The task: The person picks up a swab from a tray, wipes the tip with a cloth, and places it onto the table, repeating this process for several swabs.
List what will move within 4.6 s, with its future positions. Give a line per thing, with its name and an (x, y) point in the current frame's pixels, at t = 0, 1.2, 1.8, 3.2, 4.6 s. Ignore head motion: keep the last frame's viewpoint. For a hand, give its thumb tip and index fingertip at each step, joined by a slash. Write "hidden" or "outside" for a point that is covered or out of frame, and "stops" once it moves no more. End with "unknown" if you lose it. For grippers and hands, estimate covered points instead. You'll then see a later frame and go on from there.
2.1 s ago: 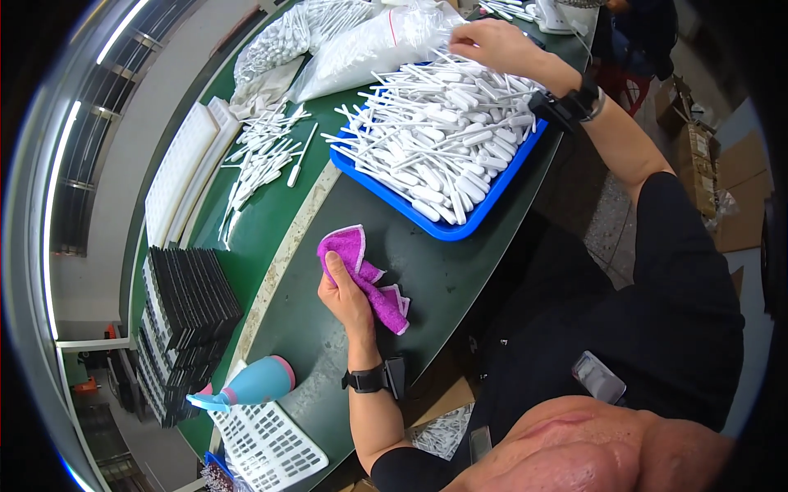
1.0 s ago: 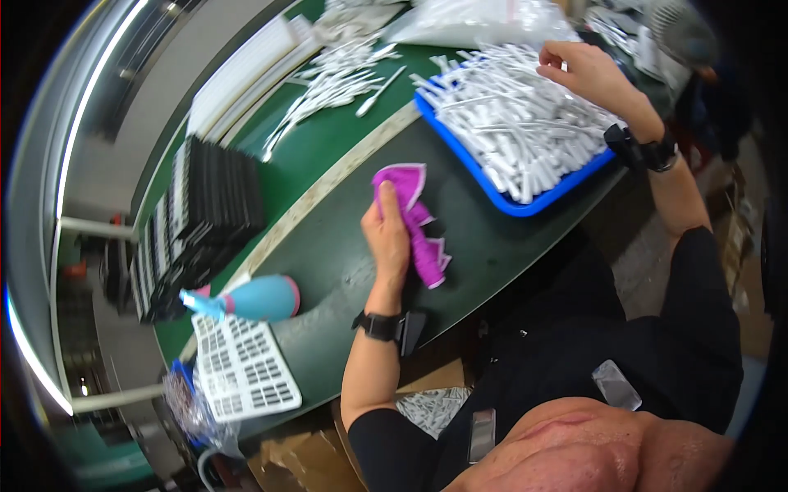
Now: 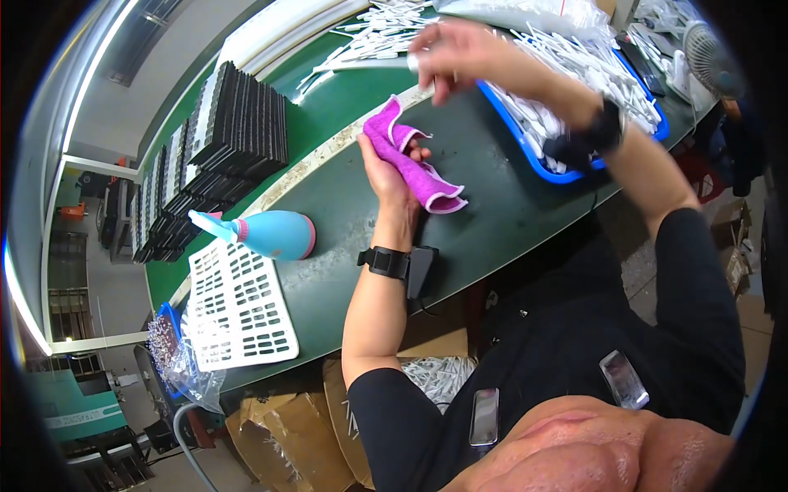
purple cloth: (410, 157) (388, 156) (432, 155) (420, 166) (415, 155)
white plastic swab: (416, 61) (401, 160) (420, 105) (524, 86) hidden
left hand: (355, 136)/(401, 130) (374, 128)/(395, 127) (414, 127)/(436, 152) (403, 137)/(424, 151) (381, 131)/(412, 128)
right hand: (424, 60)/(414, 62) (437, 183)/(438, 188) (470, 123)/(460, 121) (524, 84)/(517, 76) (418, 60)/(428, 63)

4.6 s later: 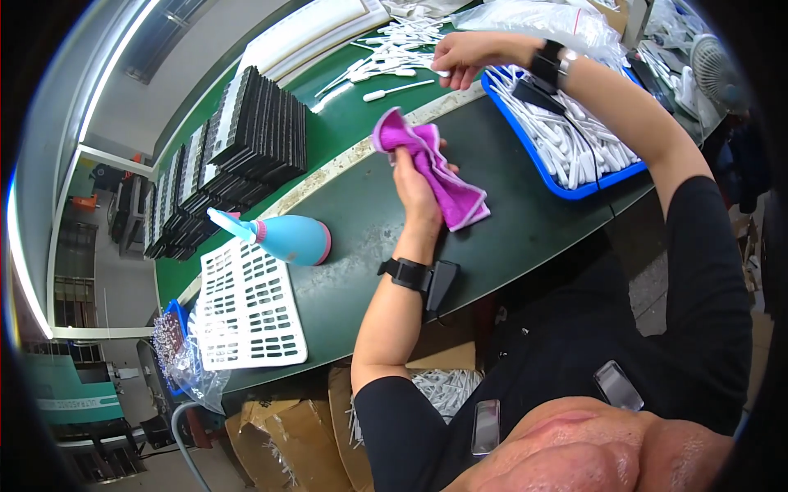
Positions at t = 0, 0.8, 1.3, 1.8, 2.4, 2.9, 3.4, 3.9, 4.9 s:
purple cloth: (431, 166) (401, 169) (431, 164) (435, 163) (493, 193) (483, 192) (472, 180) (457, 175) (460, 169)
white plastic swab: (443, 71) (434, 172) (441, 152) (443, 152) (504, 147) (503, 158) (520, 143) (544, 88) hidden
left hand: (398, 141)/(429, 139) (377, 148)/(406, 156) (420, 148)/(463, 147) (425, 146)/(464, 147) (480, 169)/(489, 194) (481, 169)/(492, 190) (463, 152)/(478, 172) (437, 152)/(452, 166) (443, 146)/(460, 158)
right hand: (435, 73)/(444, 76) (459, 188)/(448, 199) (462, 175)/(453, 183) (463, 175)/(459, 184) (505, 121)/(488, 132) (521, 133)/(501, 145) (534, 131)/(524, 133) (529, 43)/(535, 57) (397, 95)/(398, 85)

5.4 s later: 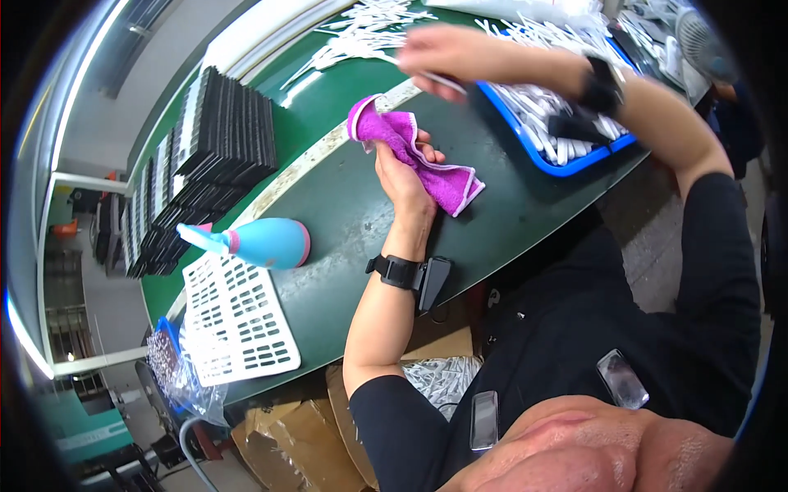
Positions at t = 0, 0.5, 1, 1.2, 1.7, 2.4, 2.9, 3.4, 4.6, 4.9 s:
purple cloth: (415, 155) (404, 143) (416, 152) (415, 163) (415, 163) (412, 165) (394, 166) (428, 170) (455, 160) (438, 171)
white plastic swab: (425, 74) (444, 148) (446, 134) (445, 97) (469, 89) (433, 117) (420, 174) (601, 60) hidden hidden
left hand: (375, 134)/(408, 131) (374, 124)/(399, 131) (379, 120)/(404, 129) (384, 125)/(408, 126) (382, 133)/(406, 132) (383, 137)/(412, 141) (366, 136)/(390, 153) (387, 129)/(423, 152) (430, 135)/(435, 130) (410, 128)/(429, 138)
right hand: (398, 68)/(407, 79) (451, 150)/(452, 164) (453, 126)/(444, 129) (451, 110)/(436, 111) (451, 114)/(440, 113) (442, 141)/(436, 148) (440, 186)/(440, 181) (579, 68)/(576, 55) (464, 107)/(476, 111) (476, 101)/(485, 113)

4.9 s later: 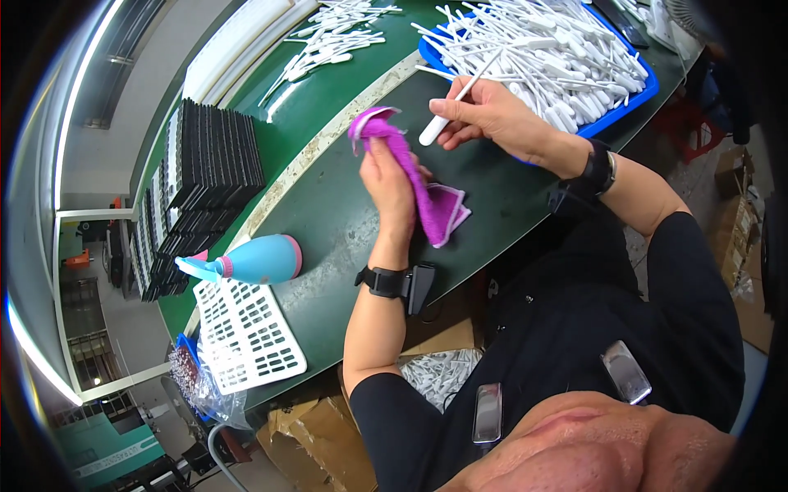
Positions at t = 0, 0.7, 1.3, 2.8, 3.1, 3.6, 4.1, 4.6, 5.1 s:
purple cloth: (414, 175) (429, 176) (434, 184) (431, 177) (429, 173) (403, 154) (394, 171) (414, 162) (424, 166)
white plastic swab: (459, 97) (461, 57) (451, 81) hidden hidden hidden hidden hidden hidden
white plastic swab: hidden hidden hidden hidden (337, 60) (395, 107) (408, 163) (393, 122) (393, 116)
left hand: (379, 136)/(402, 142) (405, 135)/(431, 146) (404, 139)/(439, 152) (395, 131)/(433, 147) (393, 130)/(433, 145) (350, 134)/(395, 111) (373, 135)/(402, 128) (381, 133)/(422, 113) (399, 130)/(426, 117)
right hand: (437, 102)/(451, 111) (446, 76)/(467, 81) (434, 96)/(438, 105) (343, 54)/(346, 46) (348, 62)/(359, 53) (426, 121)/(420, 141) (425, 163)/(432, 177) (426, 134)/(423, 150) (429, 132)/(427, 147)

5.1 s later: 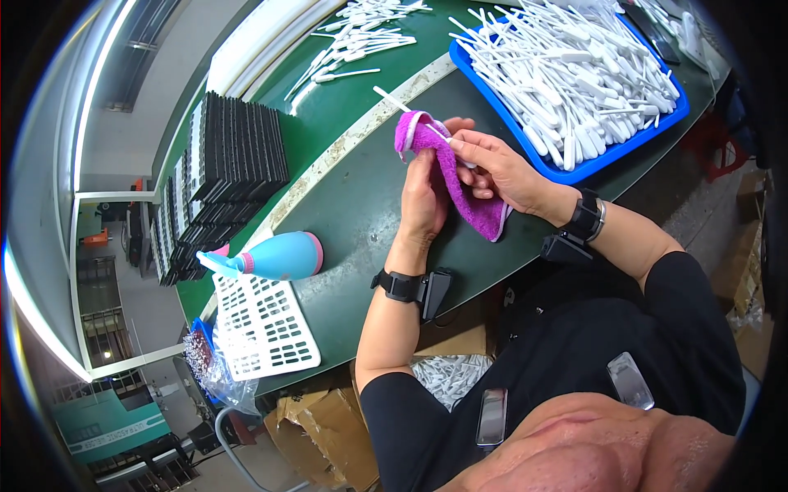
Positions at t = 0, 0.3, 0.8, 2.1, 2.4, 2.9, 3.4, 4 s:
purple cloth: (451, 175) (452, 170) (451, 186) (448, 183) (456, 176) (462, 179) (402, 166) (414, 169)
white plastic swab: (422, 123) (427, 108) (431, 115) hidden hidden hidden hidden hidden
white plastic swab: (346, 75) (346, 75) (346, 75) (346, 75) (346, 75) (339, 76) (397, 108) (457, 134)
left hand: (427, 138)/(456, 125) (437, 146)/(421, 129) (428, 149)/(450, 144) (428, 146)/(442, 154) (434, 145)/(449, 153) (436, 140)/(451, 149) (351, 151)/(370, 142) (367, 146)/(385, 130)
right hand: (458, 141)/(455, 157) (456, 146)/(448, 157) (471, 113)/(464, 124) (548, 50)/(563, 53) (444, 10)/outside (328, 78)/(334, 69) (396, 106)/(420, 103) (463, 133)/(476, 133)

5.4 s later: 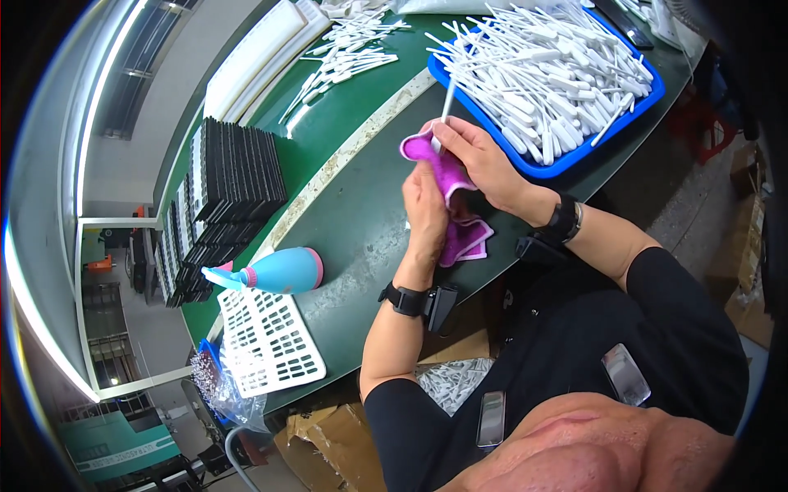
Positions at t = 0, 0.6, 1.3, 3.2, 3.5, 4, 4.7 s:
purple cloth: (451, 194) (396, 181) (403, 195) (409, 181) (405, 189) (403, 189) (397, 189)
white plastic swab: (448, 103) (405, 175) hidden hidden hidden hidden hidden
white plastic swab: hidden hidden hidden (380, 151) (401, 130) (409, 128) (391, 167)
left hand: (424, 156)/(449, 167) (369, 154)/(403, 154) (353, 162)/(385, 168) (357, 155)/(394, 157) (356, 163)/(395, 165) (358, 162)/(397, 156) (359, 158)/(396, 148)
right hand: (444, 120)/(428, 128) (422, 183)/(425, 193) (547, 40)/(548, 35) (428, 137)/(424, 154) (433, 149)/(418, 155) (438, 150)/(428, 153) (430, 173)/(424, 189)

